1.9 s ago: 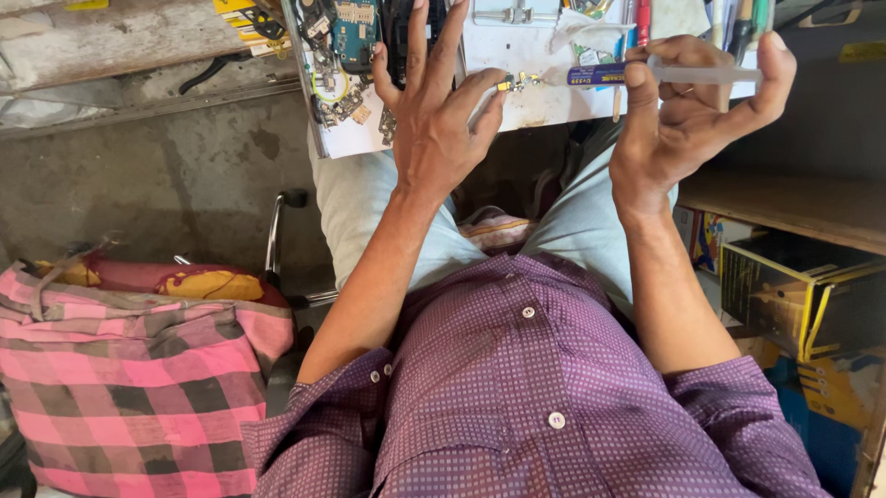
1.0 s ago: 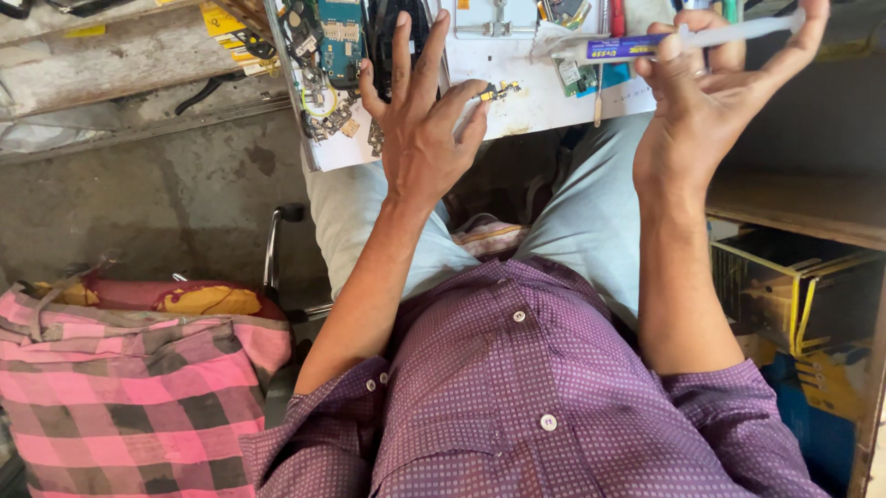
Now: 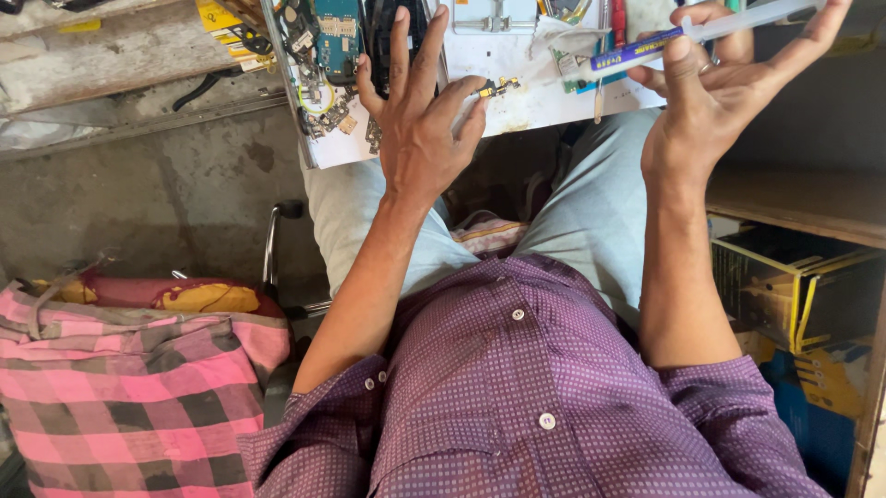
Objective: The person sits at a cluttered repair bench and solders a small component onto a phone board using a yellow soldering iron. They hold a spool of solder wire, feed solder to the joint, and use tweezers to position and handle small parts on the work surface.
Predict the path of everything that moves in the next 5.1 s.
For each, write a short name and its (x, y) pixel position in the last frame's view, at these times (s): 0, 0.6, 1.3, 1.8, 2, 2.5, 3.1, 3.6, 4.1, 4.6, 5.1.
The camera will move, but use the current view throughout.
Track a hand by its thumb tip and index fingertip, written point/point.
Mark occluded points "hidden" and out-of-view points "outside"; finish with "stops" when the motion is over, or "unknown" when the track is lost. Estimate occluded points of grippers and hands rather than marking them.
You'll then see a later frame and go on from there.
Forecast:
flux syringe with blue label: (670, 40) (669, 42) (632, 45) (622, 42) (619, 44) (627, 44) (622, 45) (635, 42) (690, 45) outside outside
right hand: (667, 48)/(830, 12) (664, 43)/(842, 17) (628, 45)/(780, 14) (617, 42)/(761, 18) (612, 43)/(754, 15) (621, 42)/(766, 15) (615, 44)/(759, 18) (630, 43)/(774, 19) (707, 41)/(836, 26) outside (652, 2)/outside

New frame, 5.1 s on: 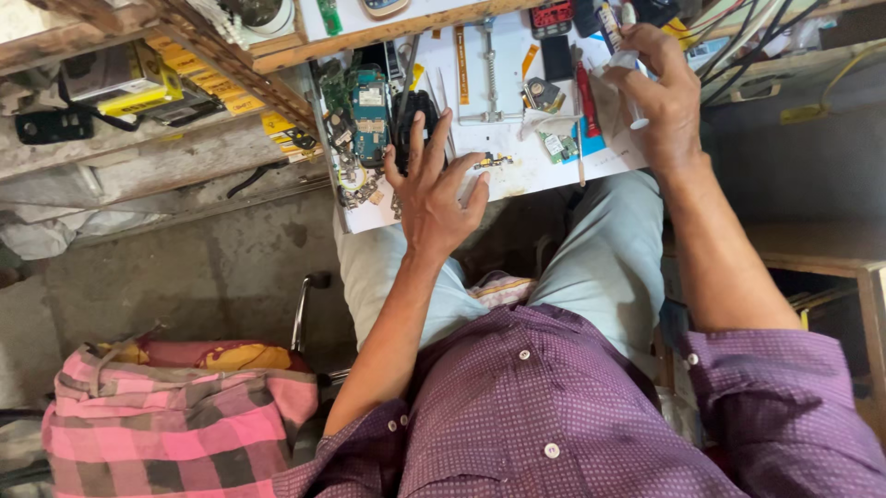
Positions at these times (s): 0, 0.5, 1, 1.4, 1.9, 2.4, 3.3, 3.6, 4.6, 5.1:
black and copper spool of solder wire: hidden hidden hidden hidden hidden hidden hidden hidden (465, 158) (480, 251)
left hand: (484, 178)/(480, 160) (481, 177)/(479, 159) (476, 175)/(474, 158) (402, 99)/(393, 71) outside (439, 95)/(416, 46) outside (417, 28)/(406, 10) (476, 179)/(445, 138) (506, 233)/(503, 217)
right hand: (615, 93)/(609, 75) (630, 110)/(608, 94) (648, 142)/(629, 135) (568, 267)/(547, 253) (554, 269)/(540, 257) (555, 266)/(540, 255) (553, 265)/(539, 254) (554, 267)/(539, 255) (499, 224)/(486, 209) (518, 209)/(512, 196)

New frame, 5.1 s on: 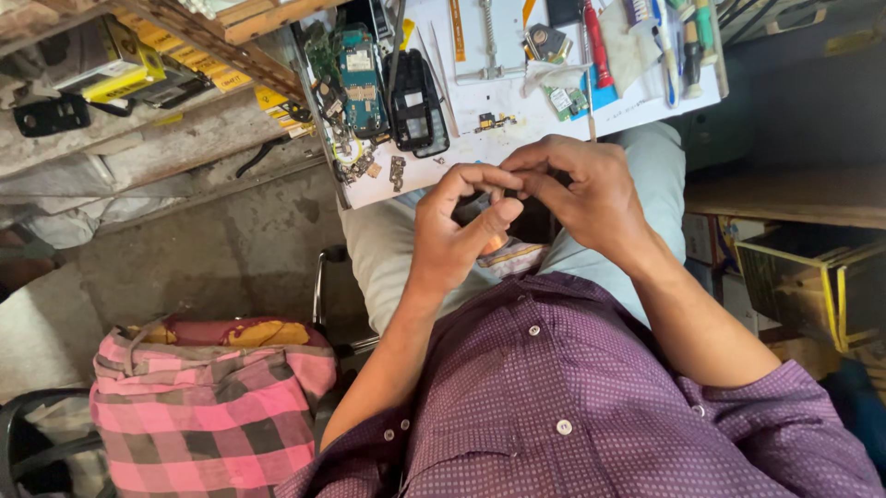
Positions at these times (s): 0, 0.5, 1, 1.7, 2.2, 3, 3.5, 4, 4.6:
black and copper spool of solder wire: (483, 221) (465, 232) (445, 241) (453, 247) (443, 259) (456, 259) (465, 240) (483, 227) (561, 208)
left hand: (509, 200)/(507, 183) (497, 214)/(496, 208) (476, 216)/(475, 212) (481, 229)/(481, 226) (470, 243)/(469, 240) (481, 241)/(483, 243) (487, 218)/(490, 216) (507, 202)/(509, 202) (592, 181)/(591, 184)
right hand: (522, 174)/(515, 161) (521, 196)/(513, 180) (531, 178)/(523, 167) (516, 214)/(514, 211) unknown

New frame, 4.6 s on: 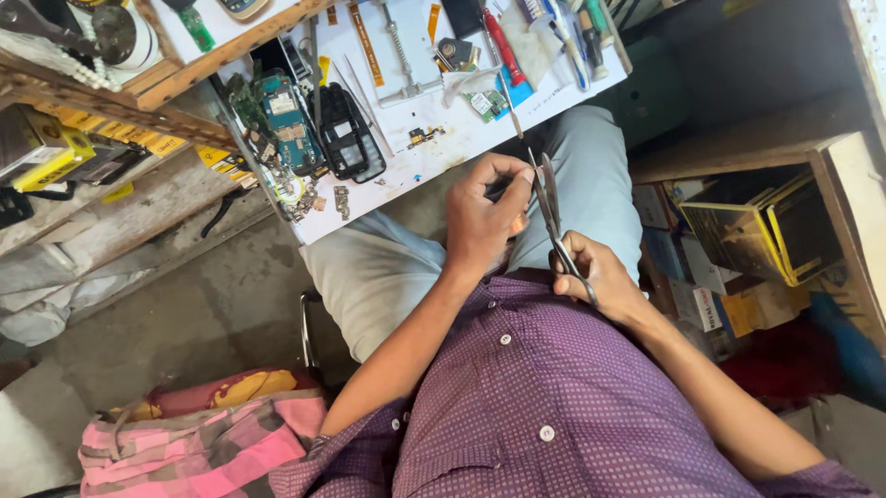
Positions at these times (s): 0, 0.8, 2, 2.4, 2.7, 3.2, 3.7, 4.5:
black and copper spool of solder wire: (505, 205) (504, 211) (444, 274) (440, 247) (440, 234) (454, 234) (453, 242) (427, 275)
metal scissors: (556, 232) (582, 226) hidden hidden hidden hidden hidden hidden
left hand: (527, 173)/(528, 176) (529, 191)/(529, 191) (451, 251)/(457, 256) (449, 218)/(456, 222) (451, 205)/(454, 205) (470, 208)/(467, 210) (470, 214)/(469, 217) (442, 250)/(441, 252)
right hand: (557, 288)/(566, 272) (563, 263)/(575, 251) (558, 251)/(554, 229) outside (498, 143)/(488, 129) (488, 203)/(485, 200) (489, 204)/(486, 205) outside

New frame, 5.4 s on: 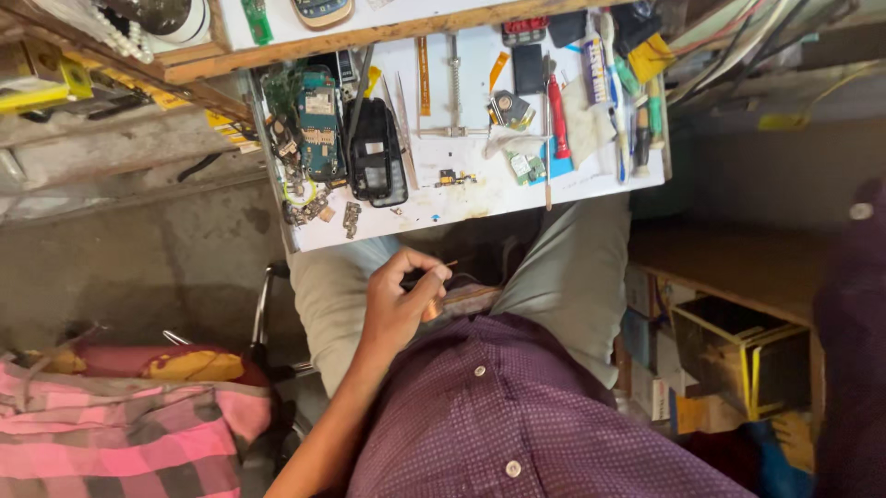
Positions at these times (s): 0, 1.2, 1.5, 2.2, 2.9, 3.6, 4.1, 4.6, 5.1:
black and copper spool of solder wire: (421, 295) (421, 213) (427, 206) (436, 201) (445, 199) stops
yellow soldering iron: hidden hidden (760, 216) (658, 239) (599, 235) (585, 228) stops
left hand: (440, 273)/(440, 274) (445, 197)/(441, 195) (450, 189)/(442, 185) (454, 187)/(449, 180) stops

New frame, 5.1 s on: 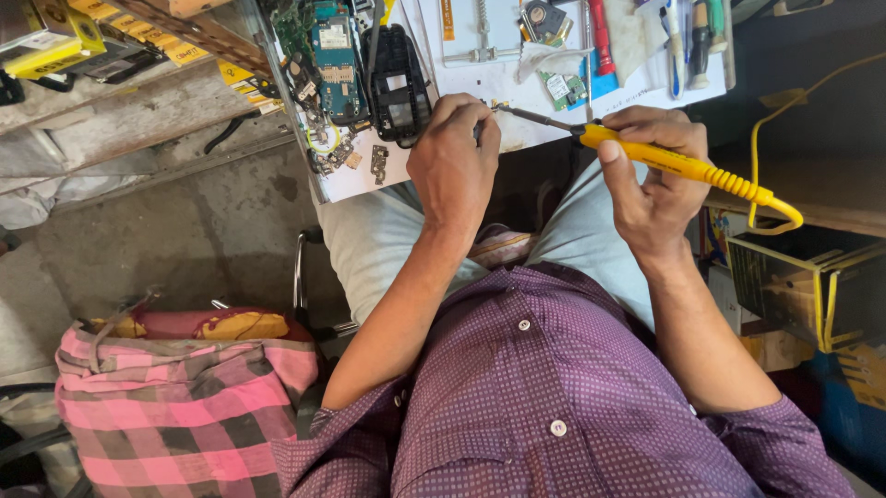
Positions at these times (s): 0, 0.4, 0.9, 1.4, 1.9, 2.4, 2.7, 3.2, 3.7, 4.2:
yellow soldering iron: (635, 149) (640, 150) (640, 149) (644, 150) (640, 146) (636, 147) (636, 147) (658, 146) (651, 154) (637, 154)
right hand: (603, 144)/(636, 133) (607, 146)/(641, 139) (610, 143)/(643, 138) (614, 140)/(646, 139) (610, 139)/(641, 134) (608, 140)/(637, 135) (606, 140)/(637, 135) (631, 136)/(664, 130) (623, 142)/(655, 142) (607, 145)/(638, 138)

